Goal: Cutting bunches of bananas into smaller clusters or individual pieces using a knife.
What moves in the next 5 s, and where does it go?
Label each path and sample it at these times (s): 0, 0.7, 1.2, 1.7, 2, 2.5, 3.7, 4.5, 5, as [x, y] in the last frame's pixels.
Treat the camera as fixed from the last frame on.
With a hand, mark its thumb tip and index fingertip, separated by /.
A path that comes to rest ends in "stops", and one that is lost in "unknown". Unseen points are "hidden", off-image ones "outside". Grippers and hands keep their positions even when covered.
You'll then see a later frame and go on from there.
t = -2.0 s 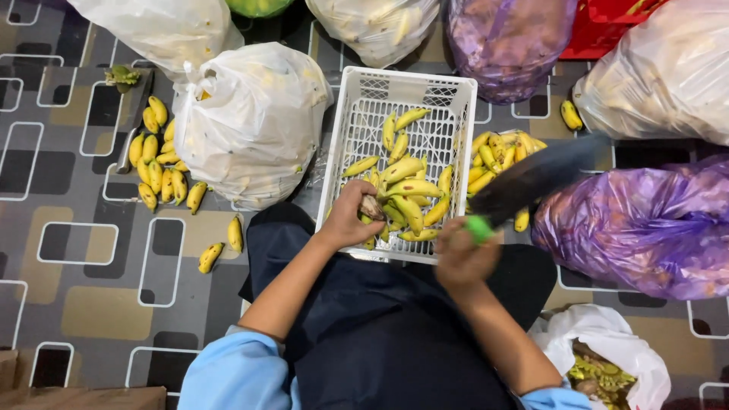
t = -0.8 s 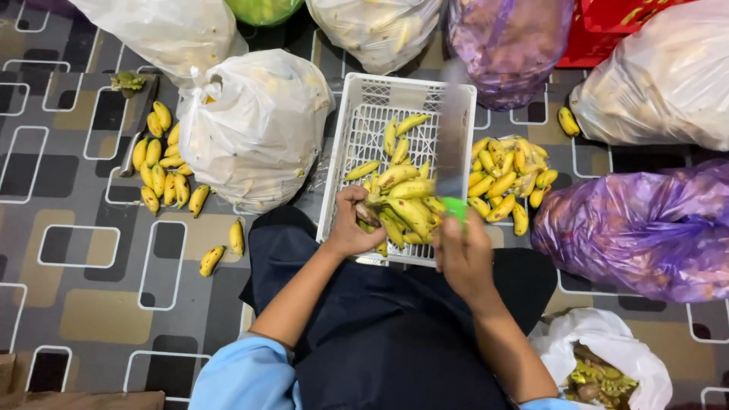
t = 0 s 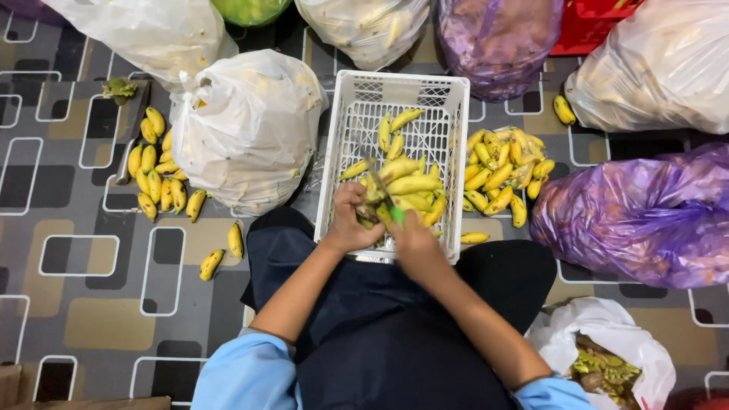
knife with green handle: [385, 196] [373, 184] [488, 176] [505, 172] [388, 182] [446, 180] [445, 198] [416, 172] [513, 156]
banana bunch with thick stalk: [396, 196] [396, 191] [393, 198] [399, 205] [392, 203] [390, 195] [387, 183] [388, 174] [393, 169]
left hand: [376, 217]/[356, 202] [379, 218]/[349, 201] [374, 218]/[348, 201] [378, 222]/[357, 210] [376, 227]/[352, 211] [369, 180]/[345, 190] [396, 218]/[395, 199] [383, 200]/[365, 172] [383, 198]/[361, 172]
right hand: [404, 230]/[418, 223] [389, 228]/[400, 224] [439, 226]/[439, 229] [453, 226]/[448, 224] [407, 226]/[410, 222] [443, 227]/[441, 235] [451, 231]/[451, 232] [426, 218]/[437, 204] [462, 218]/[471, 210]

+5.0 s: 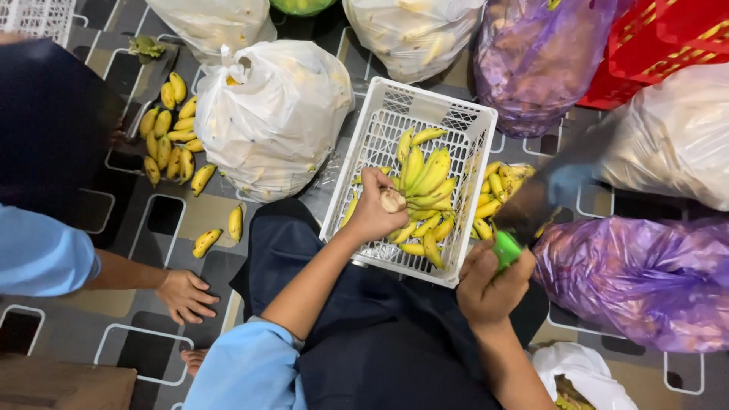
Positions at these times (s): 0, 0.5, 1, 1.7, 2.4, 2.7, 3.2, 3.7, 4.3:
knife with green handle: [541, 199] [404, 200] [394, 192] [394, 200] [386, 199] [447, 204] [429, 200] [426, 197] [405, 211]
banana bunch with thick stalk: [417, 188] [407, 202] [412, 193] [401, 209] [392, 208] [381, 209] [376, 214] [365, 217] [345, 203]
left hand: [401, 213]/[385, 184] [396, 207]/[372, 193] [369, 187]/[363, 192] [365, 190]/[357, 194] [358, 195]/[349, 199] [344, 193]/[340, 200] [380, 213]/[358, 197] [378, 231]/[355, 216] [341, 207]/[332, 202]
right hand: [480, 249]/[490, 243] [414, 237]/[411, 239] [401, 237]/[412, 235] [399, 238]/[408, 238] [396, 239]/[402, 240] [428, 225]/[433, 219] [405, 222]/[407, 216] [403, 229]/[406, 227] [404, 244]/[410, 251]

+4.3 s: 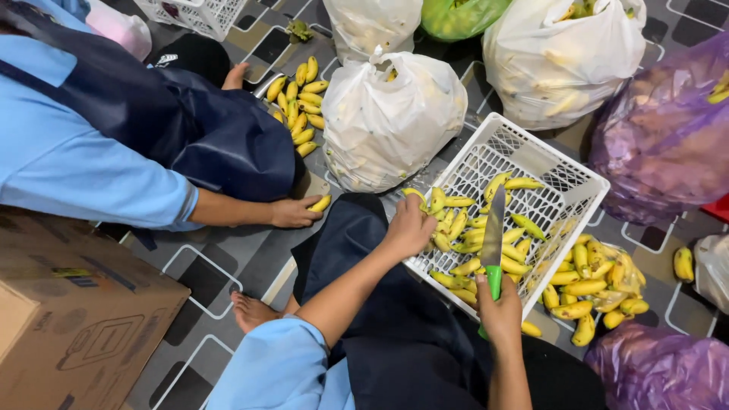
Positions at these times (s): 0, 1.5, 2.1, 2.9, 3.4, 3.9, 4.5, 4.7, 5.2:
knife with green handle: [493, 245] [540, 235] [636, 264] [465, 248] [423, 232] [427, 255] [428, 226] [414, 230] [407, 236]
banana bunch with thick stalk: [435, 216] [479, 218] [482, 223] [421, 234] [422, 238] [418, 235] [409, 237] [404, 235] [403, 235]
left hand: [431, 218]/[422, 212] [465, 238]/[460, 215] [466, 249]/[463, 225] [400, 253]/[402, 233] [400, 257]/[407, 249] [398, 257]/[400, 250] [396, 261]/[388, 249] [394, 256]/[382, 241] [393, 257]/[385, 243]
right hand: [482, 276]/[483, 285] [522, 276]/[525, 271] [542, 297]/[532, 301] [459, 285]/[462, 283] [426, 271]/[432, 256] [429, 276]/[435, 267] [424, 269]/[434, 256] [413, 267]/[423, 255] [410, 271]/[419, 261]

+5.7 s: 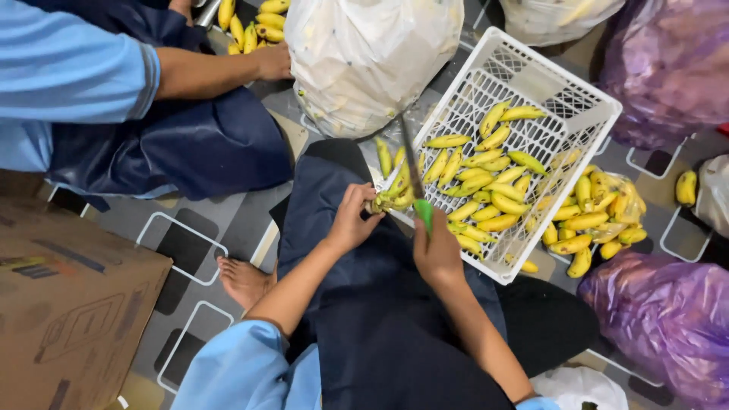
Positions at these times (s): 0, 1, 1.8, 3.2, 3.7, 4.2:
knife with green handle: [415, 177] [427, 166] [426, 152] [400, 154] [408, 150] [402, 155]
banana bunch with thick stalk: [393, 194] [393, 190] [403, 164] [391, 169] [388, 175] [388, 169]
left hand: [384, 211]/[373, 195] [383, 203]/[373, 188] [395, 164]/[402, 139] [392, 178]/[383, 154] [389, 181]/[380, 158] [397, 179]/[381, 160]
right hand: [414, 220]/[426, 209] [421, 214]/[432, 205] [423, 189]/[433, 179] [408, 184]/[420, 174] [410, 181]/[420, 168] [409, 191]/[418, 184]

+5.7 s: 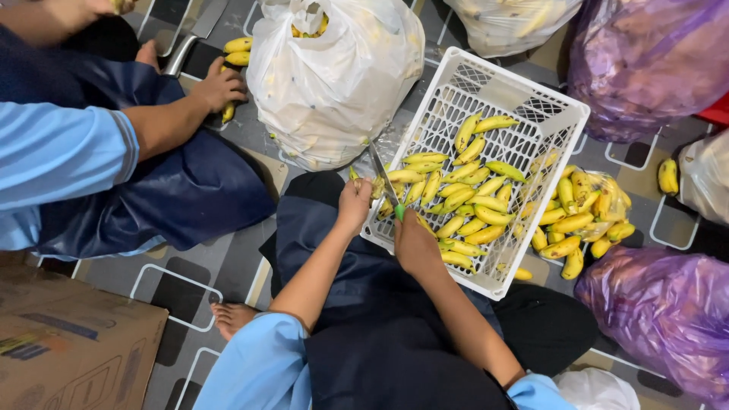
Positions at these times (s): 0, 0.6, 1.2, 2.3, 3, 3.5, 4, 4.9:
knife with green handle: [386, 182] [374, 184] [388, 183] [537, 253] [586, 296] [592, 307] [608, 359] outside
banana bunch with thick stalk: [377, 189] [371, 193] [368, 199] [469, 231] [469, 231] [467, 233] [464, 233] outside
left hand: [366, 181]/[367, 190] [361, 187]/[360, 192] [357, 184]/[362, 191] [381, 171]/[382, 158] [371, 176]/[367, 154] [468, 233]/[480, 212] [463, 244]/[474, 230] outside
right hand: [394, 221]/[402, 221] [383, 221]/[396, 211] [389, 222]/[399, 214] [516, 275]/[534, 270] [555, 318]/[567, 327] [562, 325]/[570, 333] [572, 375]/[583, 379] outside

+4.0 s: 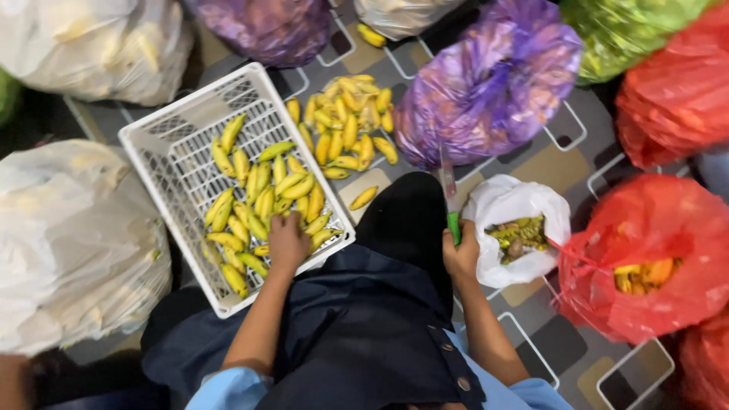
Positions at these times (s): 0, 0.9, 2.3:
knife with green handle: [450, 194] [484, 202] [484, 202]
banana bunch with thick stalk: [296, 225] [517, 256] hidden
left hand: [303, 234]/[298, 217] [513, 265]/[524, 231] [475, 237]/[479, 203]
right hand: [446, 227]/[457, 220] [534, 252]/[527, 238] [641, 261]/[643, 260]

